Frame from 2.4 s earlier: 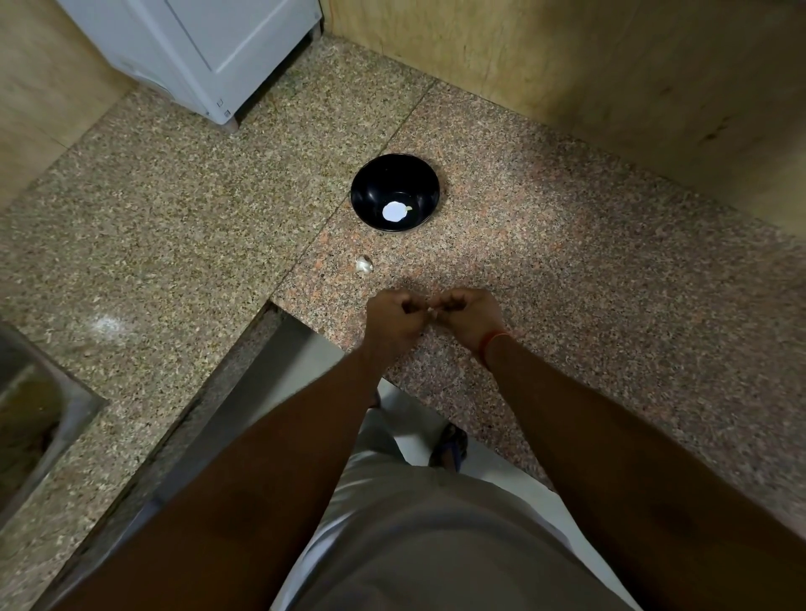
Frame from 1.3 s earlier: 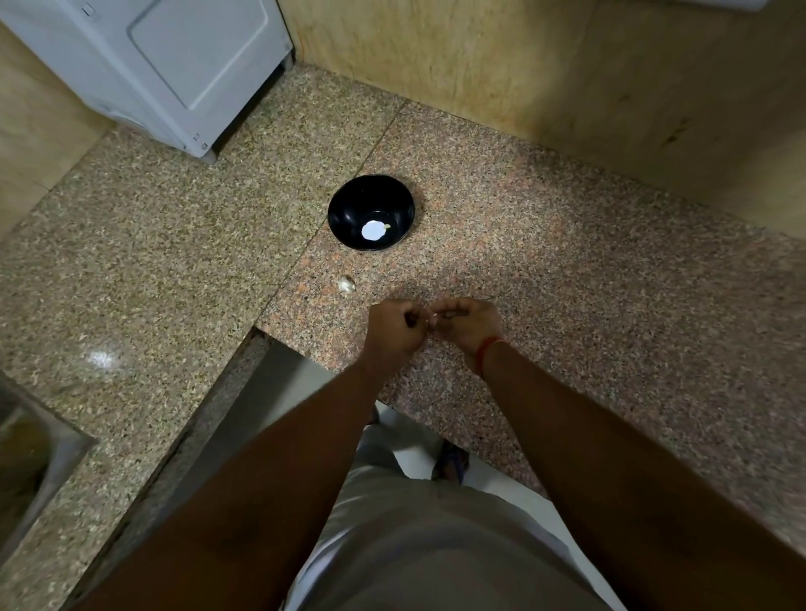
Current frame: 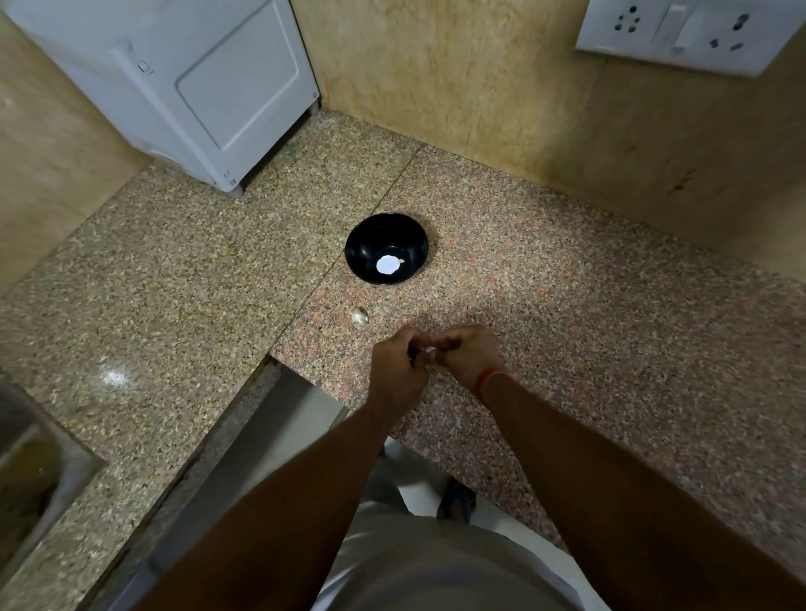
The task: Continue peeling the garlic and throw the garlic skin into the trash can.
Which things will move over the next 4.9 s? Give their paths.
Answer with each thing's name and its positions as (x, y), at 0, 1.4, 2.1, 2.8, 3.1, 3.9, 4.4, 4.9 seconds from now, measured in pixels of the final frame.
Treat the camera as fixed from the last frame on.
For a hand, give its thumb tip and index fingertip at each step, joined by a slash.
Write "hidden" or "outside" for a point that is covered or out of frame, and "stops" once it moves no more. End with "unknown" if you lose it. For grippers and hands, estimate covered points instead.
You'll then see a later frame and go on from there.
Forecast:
small garlic clove: (431, 352) (434, 348) (424, 347) (417, 357) (409, 356) (419, 350) stops
left hand: (419, 354)/(426, 348) (438, 352)/(435, 355) (416, 350)/(422, 360) (411, 358)/(418, 366) (412, 360)/(413, 371) (406, 352)/(415, 364) stops
right hand: (428, 360)/(427, 345) (445, 353)/(436, 352) (434, 353)/(429, 352) (445, 352)/(439, 363) (424, 360)/(416, 353) (437, 351)/(421, 352) (429, 346)/(418, 335) (430, 348)/(420, 342)

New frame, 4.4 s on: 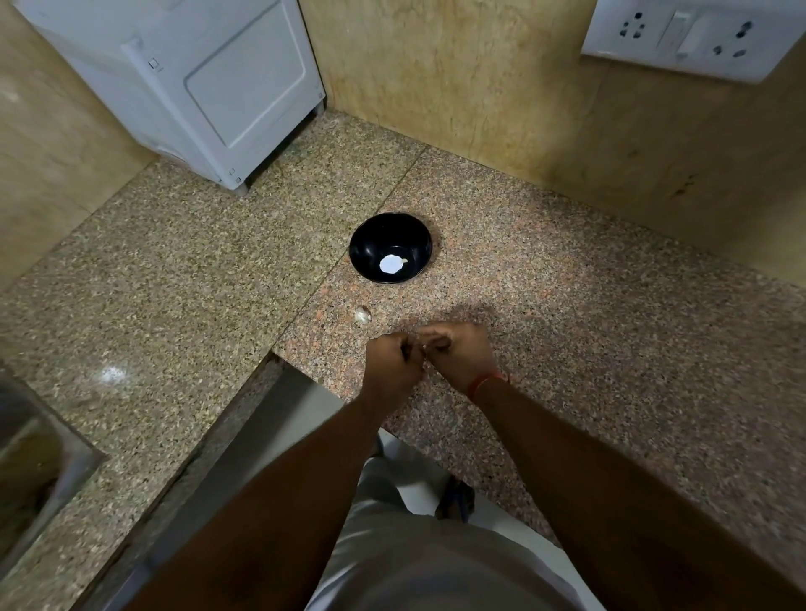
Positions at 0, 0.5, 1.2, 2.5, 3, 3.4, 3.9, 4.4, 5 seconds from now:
left hand: (412, 346)/(418, 361) (410, 351)/(421, 362) (414, 346)/(421, 362) (429, 353)/(430, 360) (426, 347)/(424, 358) (425, 344)/(425, 358) stops
right hand: (432, 345)/(421, 334) (433, 347)/(423, 341) (435, 344)/(430, 338) (437, 353)/(433, 345) (435, 354)/(431, 337) (435, 350)/(432, 336) stops

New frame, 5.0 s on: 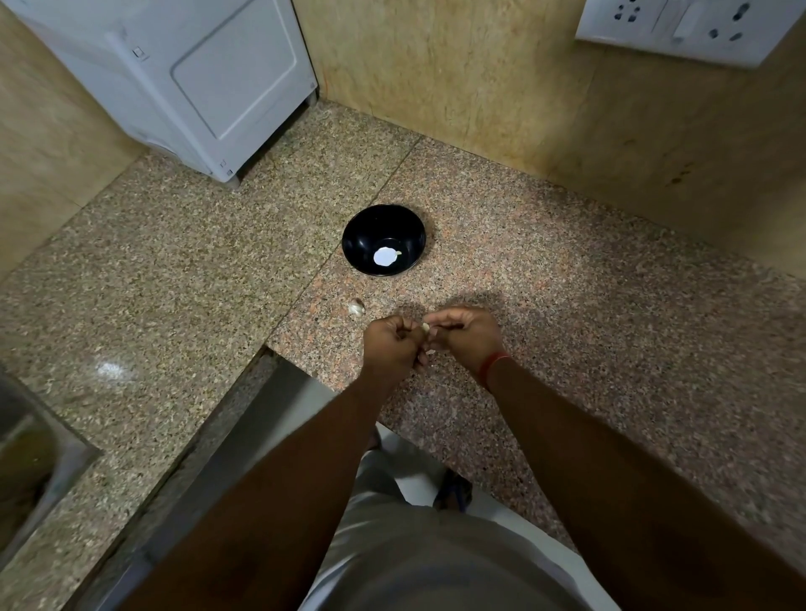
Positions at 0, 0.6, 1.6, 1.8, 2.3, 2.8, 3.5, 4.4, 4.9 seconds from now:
left hand: (419, 331)/(419, 344) (415, 333)/(415, 343) (415, 332)/(416, 345) (412, 333)/(414, 344) (411, 334)/(410, 344) (412, 334)/(411, 348) (412, 344)/(412, 350) (403, 349)/(408, 360) (397, 356)/(404, 371)
right hand: (433, 335)/(428, 323) (431, 339)/(429, 314) (430, 331)/(423, 321) (429, 330)/(421, 322) (424, 334)/(419, 324) (427, 334)/(424, 325) (436, 345)/(427, 331) (455, 342)/(444, 326) (469, 337)/(450, 328)

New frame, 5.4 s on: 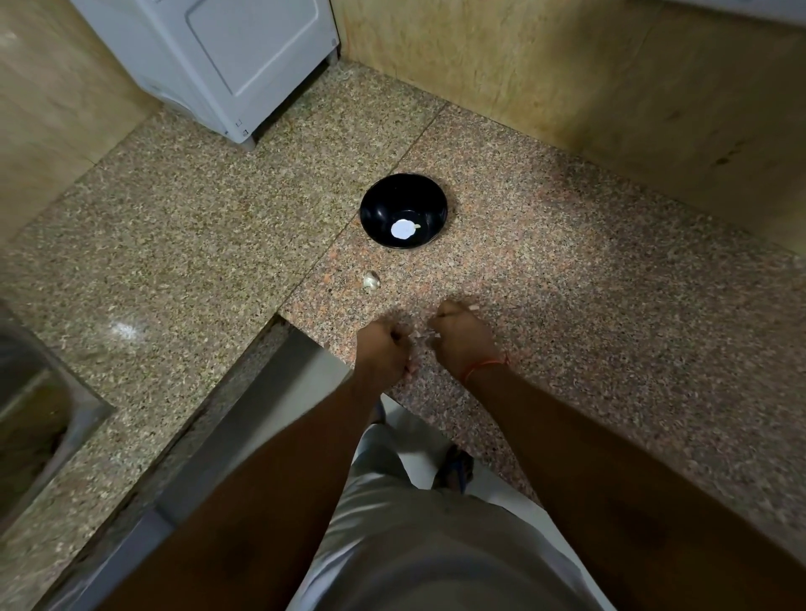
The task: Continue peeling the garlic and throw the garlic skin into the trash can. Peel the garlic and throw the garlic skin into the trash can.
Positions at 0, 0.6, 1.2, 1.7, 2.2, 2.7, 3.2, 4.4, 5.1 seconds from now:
bits of garlic skin: (426, 336) (426, 336) hidden hidden (415, 425) (382, 410) (370, 433) outside outside
left hand: (399, 340)/(406, 360) (384, 354)/(395, 367) (389, 362)/(397, 369) (387, 383)/(394, 388) (386, 387)/(392, 388) (384, 377)/(390, 383) (373, 391)/(383, 398) outside outside
right hand: (436, 342)/(435, 334) (431, 337)/(418, 342) (456, 362)/(444, 364) (441, 398)/(433, 401) (436, 399)/(430, 396) (439, 336)/(418, 335) (421, 385)/(407, 388) outside outside

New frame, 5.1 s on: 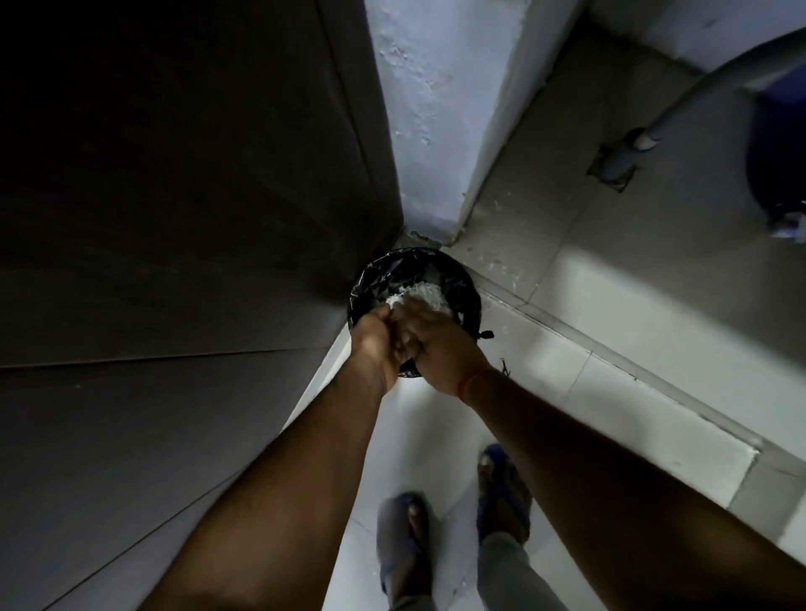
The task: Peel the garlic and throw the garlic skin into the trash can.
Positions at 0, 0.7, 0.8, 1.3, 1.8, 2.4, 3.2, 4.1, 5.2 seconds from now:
left hand: (387, 312)/(407, 313) (394, 336)/(408, 323) (394, 330)/(410, 321) (417, 298)/(439, 301) (402, 307)/(429, 311) unknown
right hand: (410, 334)/(402, 302) (426, 368)/(401, 339) (438, 356)/(431, 349) (412, 318)/(406, 287) (454, 354)/(456, 316) unknown

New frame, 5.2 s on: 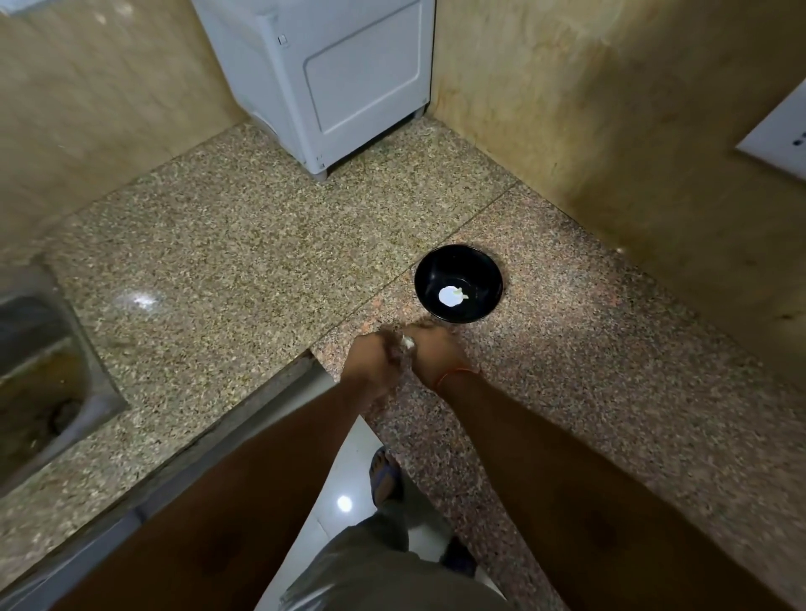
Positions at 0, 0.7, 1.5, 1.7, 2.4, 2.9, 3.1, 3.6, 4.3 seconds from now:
white garlic bulb: (407, 344) (452, 386) (466, 391) stops
small garlic clove: hidden hidden (442, 397) (443, 410) (474, 457) stops
left hand: (390, 354)/(399, 354) (445, 400)/(447, 388) (434, 401)/(444, 401) (444, 416)/(442, 413) (468, 459)/(464, 465) (461, 459)/(462, 473) (461, 457)/(462, 472) (456, 460)/(461, 471) (461, 467)/(463, 477)
right hand: (418, 353)/(403, 334) (449, 405)/(451, 384) (480, 402)/(463, 386) (491, 414)/(477, 377) (485, 464)/(479, 466) (480, 465)/(481, 468) (484, 465)/(485, 472) (486, 467)/(486, 473) (486, 467)/(479, 465)

